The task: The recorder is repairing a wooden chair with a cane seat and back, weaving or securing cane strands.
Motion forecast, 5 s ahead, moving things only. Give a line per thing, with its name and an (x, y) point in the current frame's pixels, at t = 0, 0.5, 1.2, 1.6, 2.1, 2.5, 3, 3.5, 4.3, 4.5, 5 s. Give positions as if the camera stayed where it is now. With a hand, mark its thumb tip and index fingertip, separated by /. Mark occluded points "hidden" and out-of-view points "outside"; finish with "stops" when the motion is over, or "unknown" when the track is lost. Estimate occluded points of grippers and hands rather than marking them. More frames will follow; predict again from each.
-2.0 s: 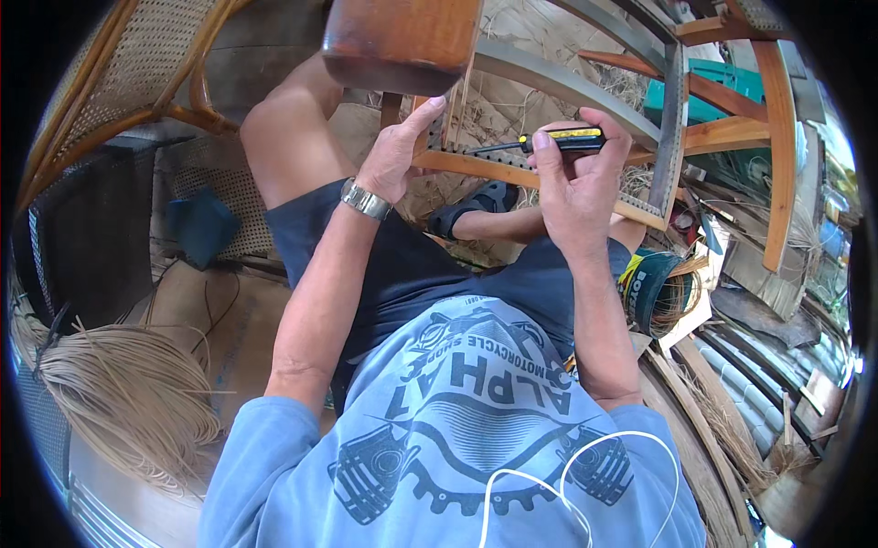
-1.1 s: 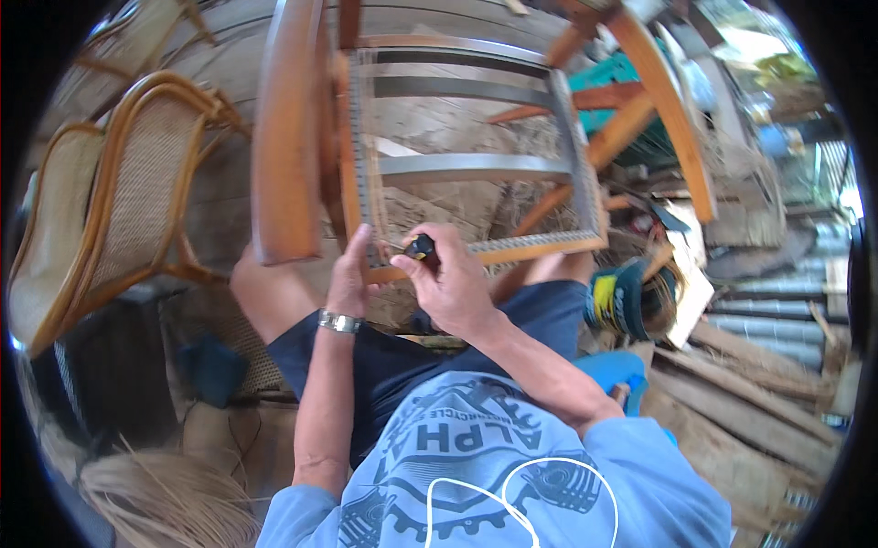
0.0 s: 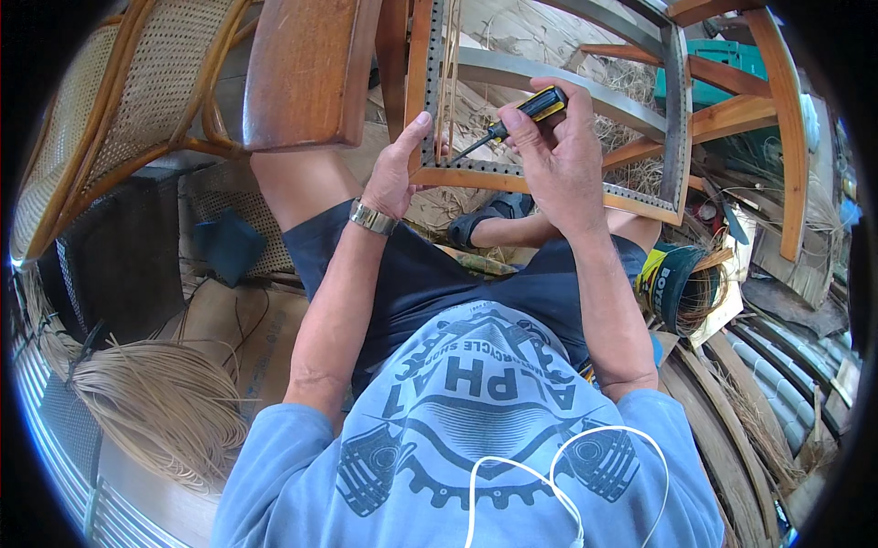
wooden armchair with open cane seat: (549, 82) (563, 93) (547, 81) (550, 75) (553, 75) (545, 79) (565, 78) (545, 66) (550, 68) stops
black and yellow screwdriver: (519, 118) (731, 241) (651, 391) (644, 404) stops
yellow-handled snips: hidden hidden (583, 376) (583, 376) (583, 376) (572, 380) (559, 385) (544, 389) stops
small steel knife: hidden hidden hidden hidden hidden hidden hidden (595, 403) (596, 402) (617, 418) (616, 421)
left hand: (423, 117)/(441, 129) (411, 117)/(430, 123) (396, 105)/(396, 103) (386, 100)/(396, 106) (389, 102)/(394, 100) (380, 107)/(403, 124) (397, 120)/(414, 132) (386, 102)/(391, 101) (390, 101)/(394, 105) stops
right hand: (514, 114)/(537, 88) (708, 223)/(723, 218) (608, 378)/(616, 381) (597, 397)/(604, 398) (563, 399)/(574, 399) (582, 392)/(590, 385) (570, 401)/(574, 392) (539, 407)/(545, 404) (582, 397)/(578, 403) (609, 415)/(604, 418) (593, 410)/(589, 411)

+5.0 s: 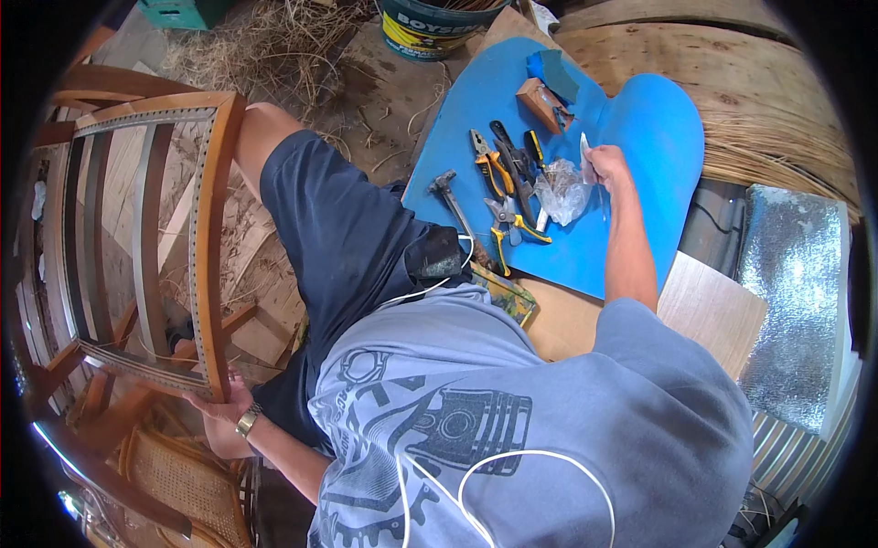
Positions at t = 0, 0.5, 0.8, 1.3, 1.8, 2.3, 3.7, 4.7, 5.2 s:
wooden armchair with open cane seat: (147, 240) (147, 239) (149, 236) (148, 237) (148, 237) (147, 237) (138, 293) (145, 294) (144, 289)
small steel knife: (586, 158) (546, 161) (546, 161) (546, 161) (546, 161) (546, 161) hidden hidden hidden
small clear plastic bag: (562, 192) (562, 192) (554, 195) (597, 187) (609, 137) (586, 134) (532, 209) hidden hidden
thin metal awl: hidden hidden hidden hidden hidden hidden hidden (172, 369) (200, 400)
left hand: (185, 395)/(192, 369) (185, 395)/(191, 370) (187, 394)/(193, 371) (188, 393)/(191, 371) (187, 394)/(192, 370) (188, 394)/(192, 371) (190, 384)/(196, 361) (201, 376)/(215, 354) (200, 376)/(211, 353)
right hand: (583, 150)/(583, 154) (565, 157)/(585, 162) (563, 205)/(571, 191) (633, 174)/(637, 174) (642, 138)/(648, 130) (594, 141)/(603, 116) outside (164, 363)/(161, 358) (199, 394)/(191, 403)

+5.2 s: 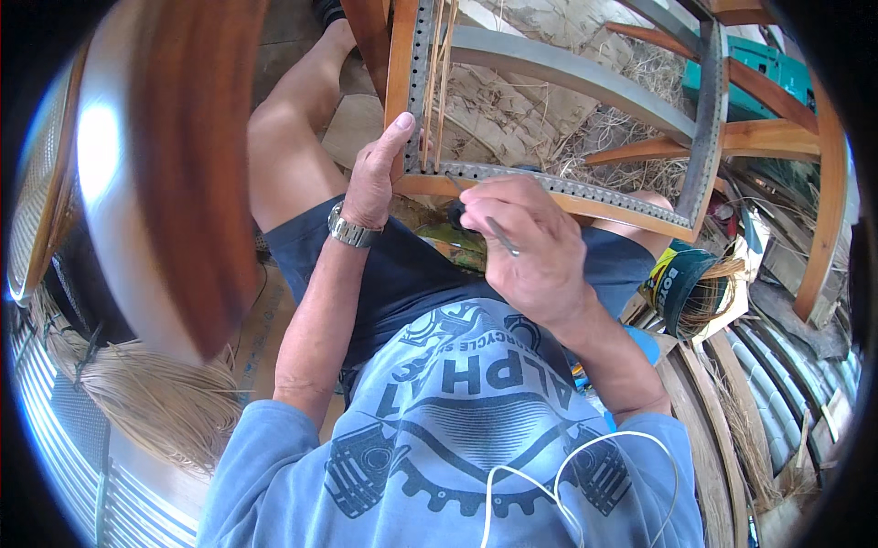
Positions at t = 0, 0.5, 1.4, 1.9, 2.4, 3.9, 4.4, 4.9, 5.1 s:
wooden armchair with open cane seat: (560, 71) (577, 77) (560, 69) (572, 68) (560, 72) (567, 74) (567, 72) (585, 60) (587, 57)
thin metal awl: (491, 223) (478, 191) (452, 180) (449, 178) (457, 174) (454, 189) (451, 178) (466, 208) (486, 206)
left hand: (401, 119)/(423, 132) (409, 112)/(436, 117) (415, 111)/(447, 118) (428, 110)/(453, 130) (417, 110)/(447, 118) (405, 110)/(433, 116) (405, 112)/(428, 115) (402, 118)/(429, 125) (403, 117)/(426, 128)
right hand: (484, 208)/(486, 206) (459, 197)/(467, 193) (494, 169)/(493, 168) (472, 178)/(470, 164) (485, 169)/(492, 167) (473, 185)/(456, 186) (476, 198)/(437, 205) (468, 221)/(433, 192) (483, 200)/(440, 189)

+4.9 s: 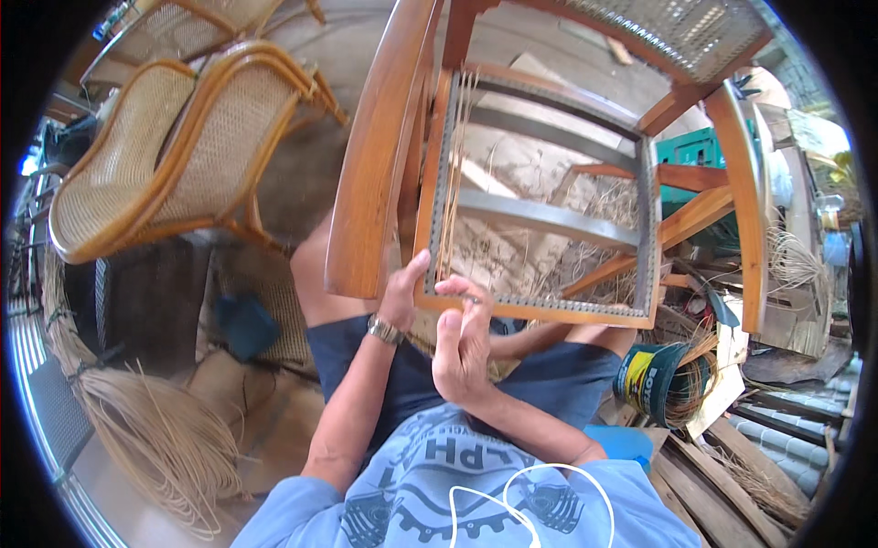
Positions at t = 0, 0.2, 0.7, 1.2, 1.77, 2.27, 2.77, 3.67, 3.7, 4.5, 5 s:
wooden armchair with open cane seat: (543, 205) (545, 203) (542, 208) (534, 213) stops
thin metal awl: (466, 297) (477, 297) (503, 296) (527, 294) (478, 290) (471, 287) (455, 295) (527, 320) (525, 318) (502, 274) (477, 286)
left hand: (421, 256)/(438, 262) (421, 255)/(436, 265) (420, 254)/(429, 261) (422, 253)/(431, 259) (421, 261)/(430, 280) (419, 263)/(433, 281) (419, 263)/(433, 281) (414, 266)/(429, 279) (413, 267)/(430, 279) (419, 260)/(430, 270) (428, 263)/(445, 272)
right hand: (468, 303)/(447, 290) (476, 292)/(450, 292) (569, 299)/(517, 294) (634, 248)/(598, 290) (576, 276)/(531, 320) (571, 278)/(526, 325) (465, 335)/(469, 347) (466, 265)/(467, 292) (481, 260)/(478, 290) (556, 207)/(538, 254) (441, 271)/(441, 294)

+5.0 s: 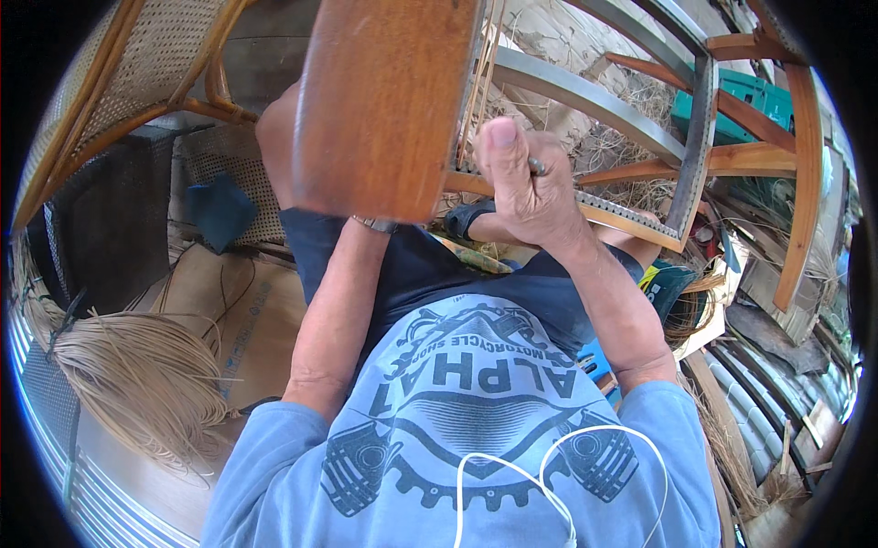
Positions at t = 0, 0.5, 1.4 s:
thin metal awl: (528, 163) (406, 98) (403, 102)
small claw hammer: hidden (617, 383) (559, 360)
left hand: (441, 124)/(460, 137) (423, 119)/(437, 108) (428, 95)/(434, 103)
right hand: (481, 133)/(471, 166) (547, 246)/(575, 195) (543, 357)/(549, 359)

